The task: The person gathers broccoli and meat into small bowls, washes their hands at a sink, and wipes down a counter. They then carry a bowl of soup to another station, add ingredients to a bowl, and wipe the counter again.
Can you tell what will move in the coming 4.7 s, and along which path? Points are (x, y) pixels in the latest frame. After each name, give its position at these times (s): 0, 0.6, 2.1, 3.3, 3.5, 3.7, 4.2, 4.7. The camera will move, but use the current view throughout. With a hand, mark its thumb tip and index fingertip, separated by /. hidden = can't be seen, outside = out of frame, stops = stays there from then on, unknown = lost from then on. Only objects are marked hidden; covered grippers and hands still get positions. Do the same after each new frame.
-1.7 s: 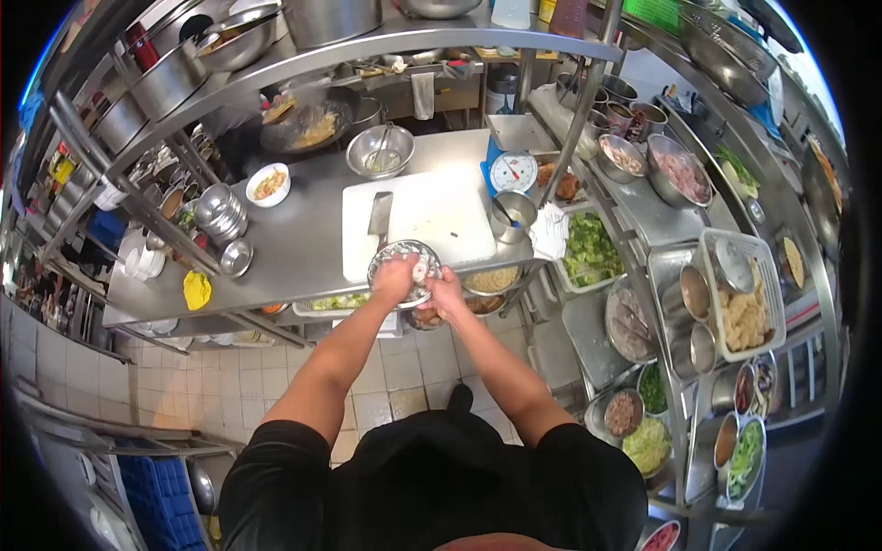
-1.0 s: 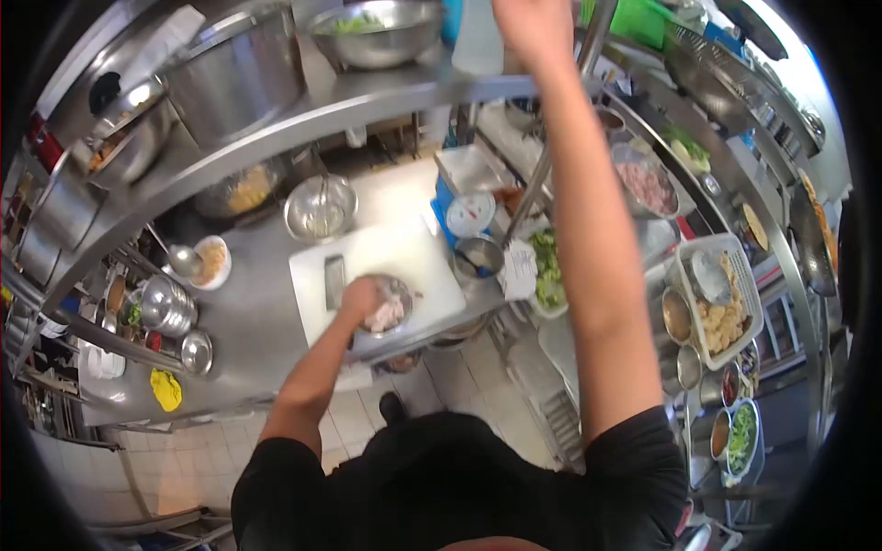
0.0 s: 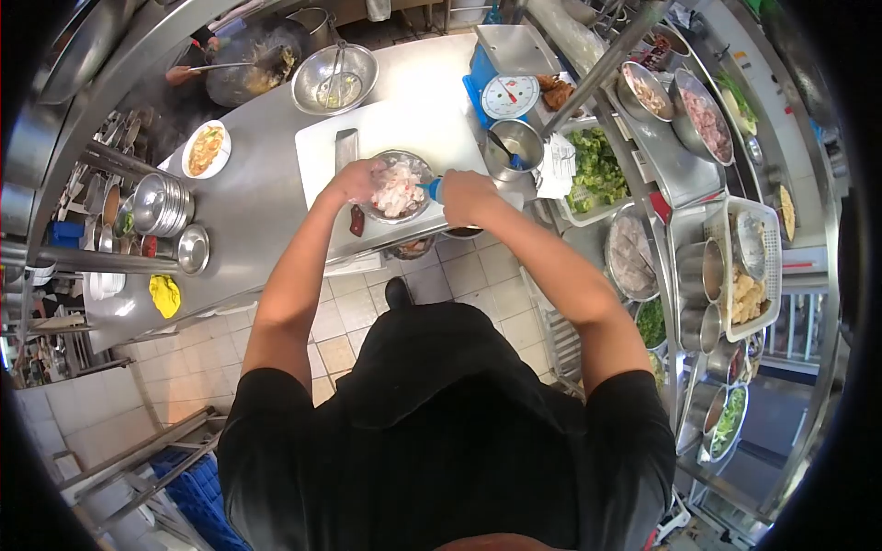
small steel bowl of pale raw meat: (395, 187) (395, 187) (323, 289) (156, 412) (127, 407) (115, 413) (95, 396) (68, 385)
squeeze bottle with blue cap: (462, 193) (528, 171) outside hidden hidden hidden hidden hidden
left hand: (376, 186)/(383, 168) (403, 203)/(416, 180) (348, 302)/(339, 275) (157, 406)/(150, 398) (125, 407)/(121, 402) (115, 407)/(113, 410) (97, 401)/(91, 390) (65, 387)/(63, 383)
right hand: (459, 210)/(460, 191) (516, 163)/(543, 129) (347, 287)/(338, 266) (152, 404)/(147, 398) (125, 400)/(121, 395) (112, 407)/(108, 403) (92, 390)/(91, 386) (68, 377)/(67, 373)

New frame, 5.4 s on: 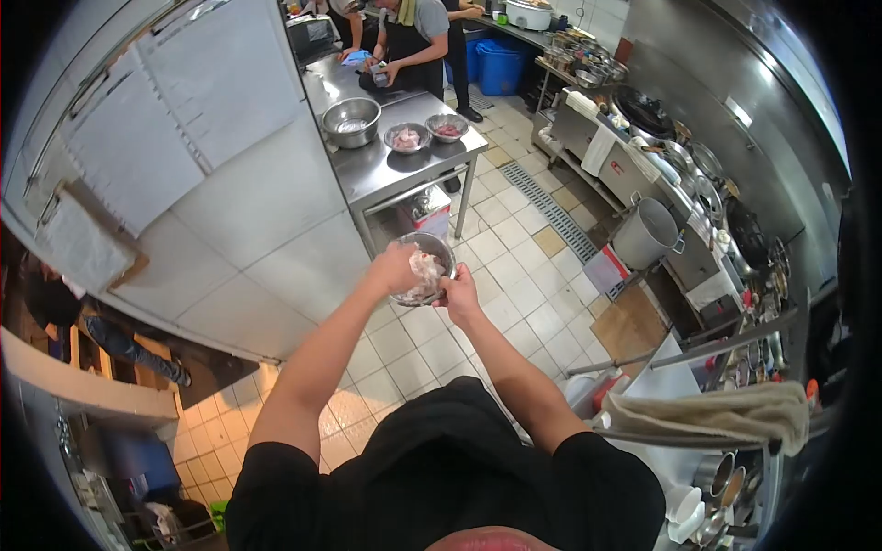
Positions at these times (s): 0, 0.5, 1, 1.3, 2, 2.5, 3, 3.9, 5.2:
small steel bowl of pale raw meat: (419, 269) (385, 176) (375, 155) (381, 149) hidden hidden hidden hidden hidden
left hand: (419, 281)/(416, 250) (385, 169)/(391, 162) (376, 150)/(378, 147) (373, 132)/(381, 133) (597, 446)/(597, 448) outside unknown
right hand: (437, 281)/(445, 270) (396, 180)/(401, 175) (396, 165)/(401, 166) (484, 225)/(487, 224) outside outside outside outside unknown

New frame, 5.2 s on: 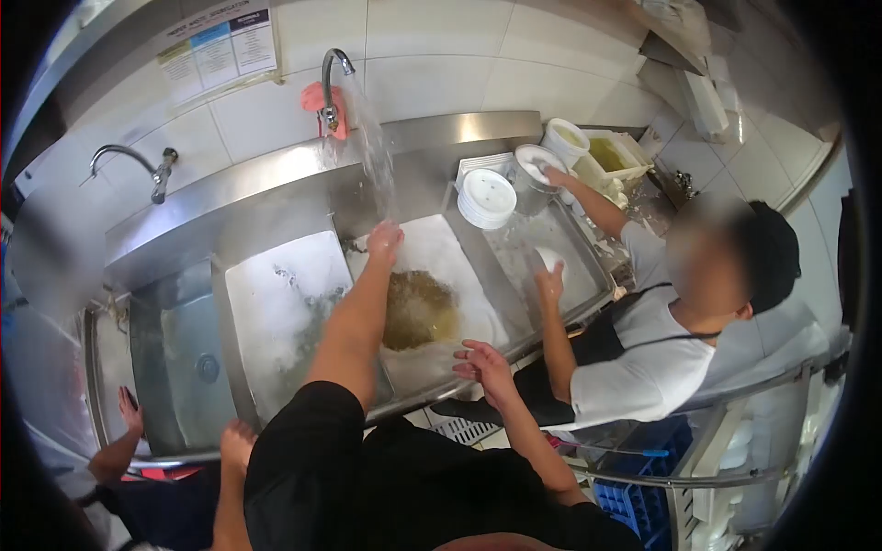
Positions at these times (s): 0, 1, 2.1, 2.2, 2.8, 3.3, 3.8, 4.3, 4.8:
left hand: (390, 224)/(392, 222) (397, 266)/(411, 261) (396, 268)/(410, 271) (396, 266)/(407, 270) (389, 258)/(393, 260) (408, 303)/(408, 309) (438, 360)/(435, 358) (480, 460)/(477, 458) (499, 469)/(498, 466)
right hand: (471, 353)/(465, 344) (400, 265)/(390, 268) (411, 269)/(408, 269) (415, 268)/(412, 266) (423, 258)/(421, 260) (448, 352)/(449, 351) (480, 460)/(482, 455) (531, 549)/(531, 546) outside

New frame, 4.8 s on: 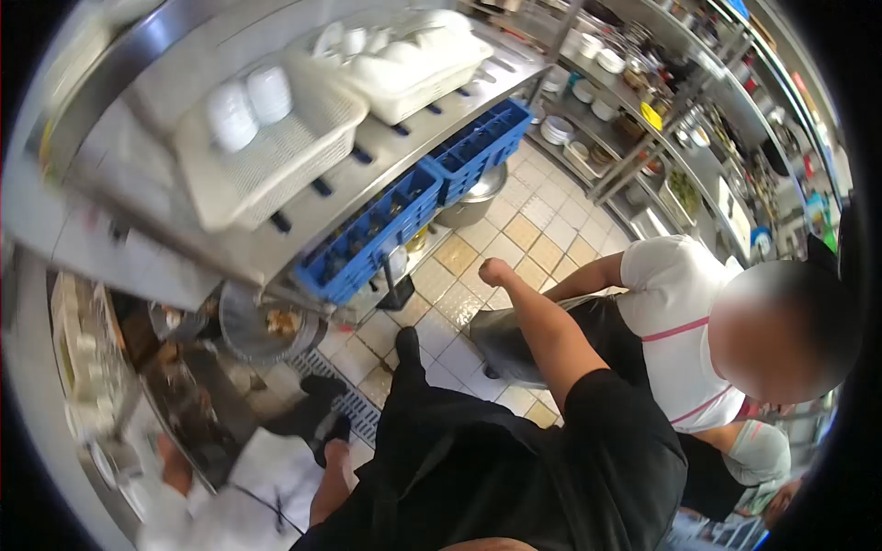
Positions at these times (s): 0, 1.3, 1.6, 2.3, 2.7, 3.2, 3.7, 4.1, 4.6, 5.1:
yellow cloth: (652, 114) (652, 114) (652, 114) (652, 117) (684, 141) (657, 114) stops
white bowl of soup: hidden (700, 134) (700, 134) (700, 134) (700, 134) (700, 134) (700, 134) (700, 133) (701, 141) (709, 160)
left hand: (347, 446)/(345, 447) (619, 76)/(614, 74) (568, 116)/(566, 115) (661, 123)/(658, 117) (691, 137)/(689, 133) (673, 116)/(669, 103) (657, 164)/(648, 168) (662, 180)/(654, 193) (682, 172)/(677, 179) (701, 147)/(695, 153)
right hand: (481, 274)/(484, 276) (637, 257)/(633, 260) (634, 288)/(631, 288) (688, 201)/(685, 203) (682, 131)/(672, 127) (712, 138)/(706, 136) (724, 143)/(713, 143) (699, 116)/(693, 126) (704, 125)/(699, 135) (719, 157)/(709, 162)

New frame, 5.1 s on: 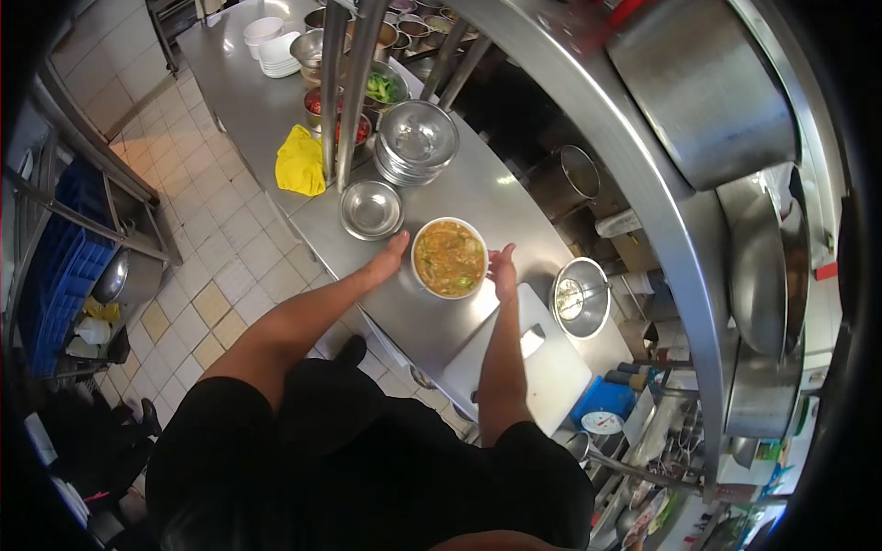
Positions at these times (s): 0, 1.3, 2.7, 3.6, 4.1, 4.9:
white bowl of soup: (449, 258) (262, 212) (136, 13) outside outside outside
left hand: (404, 232)/(406, 237) (233, 176)/(261, 176) (124, 20)/(133, 21) outside outside outside
right hand: (512, 245)/(481, 252) (325, 226)/(306, 206) (159, 0)/(153, 5) outside stops

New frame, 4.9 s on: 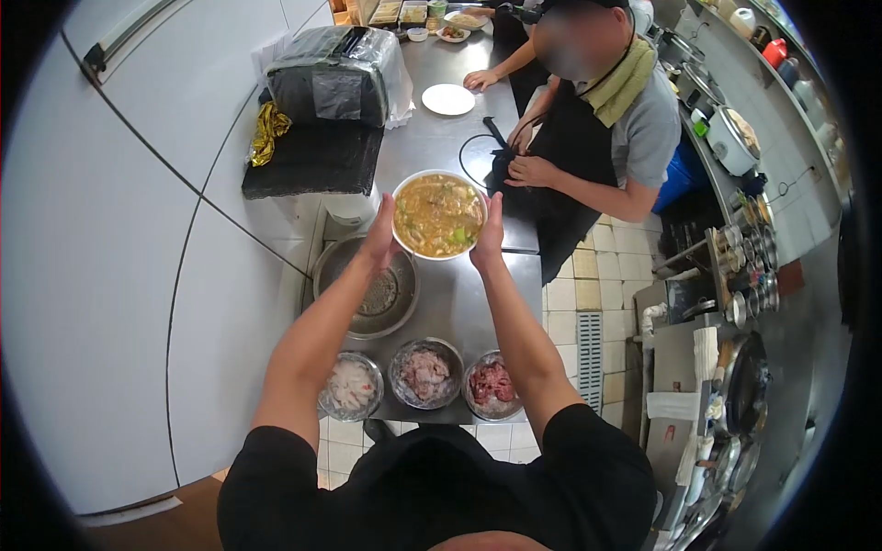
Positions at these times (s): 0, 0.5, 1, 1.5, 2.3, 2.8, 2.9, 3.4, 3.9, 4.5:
white bowl of soup: (438, 215) (430, 186) (445, 183) (453, 173) (435, 189) (435, 189) (435, 189) (435, 189) hidden hidden
left hand: (385, 195)/(416, 199) (389, 167)/(414, 178) (407, 162)/(429, 172) (417, 154)/(433, 164) (412, 164)/(397, 171) (336, 436)/(343, 439) (324, 460)/(330, 460) outside outside outside
right hand: (500, 196)/(470, 189) (479, 172)/(455, 170) (491, 173)/(471, 170) (496, 165)/(475, 160) (539, 183)/(534, 175) (443, 378)/(442, 389) (385, 426)/(391, 432) (258, 487)/(264, 486) (273, 451)/(275, 445) outside

